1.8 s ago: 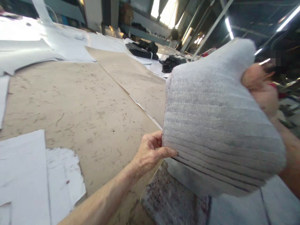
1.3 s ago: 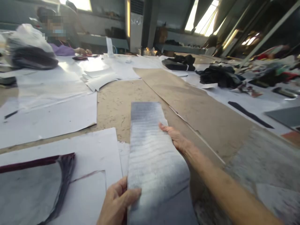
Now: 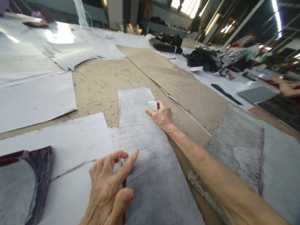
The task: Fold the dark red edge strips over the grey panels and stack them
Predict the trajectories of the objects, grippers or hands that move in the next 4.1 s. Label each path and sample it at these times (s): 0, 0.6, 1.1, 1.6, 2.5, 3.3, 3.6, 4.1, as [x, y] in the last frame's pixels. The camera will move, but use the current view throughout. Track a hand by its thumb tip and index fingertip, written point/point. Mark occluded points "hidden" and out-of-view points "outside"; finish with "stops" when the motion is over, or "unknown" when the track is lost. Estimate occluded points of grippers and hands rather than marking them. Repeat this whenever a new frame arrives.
long grey ribbed panel: [149, 156] [146, 154] [153, 143] [151, 146] stops
left hand: [128, 183]/[135, 153] [147, 197]/[155, 193] [145, 183]/[146, 193] [145, 181]/[150, 185] [143, 185]/[151, 187] [148, 189]/[151, 186] [152, 198]/[152, 189] outside/[140, 206]
right hand: [147, 110]/[154, 104] [146, 109]/[154, 103] [149, 99]/[150, 105] [149, 95]/[153, 86] [147, 102]/[144, 97] [148, 102]/[149, 100] [148, 102]/[149, 93] [152, 96]/[153, 92]

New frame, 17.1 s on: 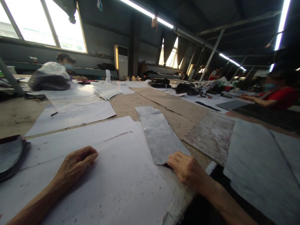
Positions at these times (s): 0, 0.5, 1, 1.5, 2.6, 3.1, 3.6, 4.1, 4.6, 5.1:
small grey panel with dark red backing: hidden hidden hidden hidden hidden [146, 172] [105, 212] [102, 221] [99, 224] outside
left hand: [99, 154]/[96, 159] [107, 155]/[101, 156] [141, 133]/[138, 132] [146, 159]/[147, 159] [154, 151]/[157, 144] [124, 138]/[130, 150] [90, 192]/[101, 176] [89, 187]/[103, 186] [85, 197]/[103, 191] [83, 198]/[102, 190]
right hand: [171, 161]/[169, 168] [169, 133]/[170, 135] [172, 131]/[173, 127] [175, 167]/[173, 171] unknown

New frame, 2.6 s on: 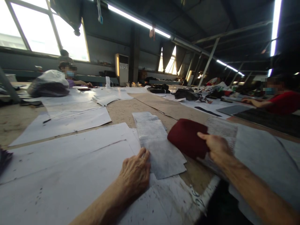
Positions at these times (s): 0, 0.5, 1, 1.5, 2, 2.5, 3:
small grey panel with dark red backing: hidden [134, 192] outside outside outside outside outside
left hand: [147, 163]/[151, 155] [112, 149]/[120, 162] [65, 219]/[83, 196] [63, 213]/[82, 210] outside/[80, 217] outside/[78, 217] outside/[63, 220]

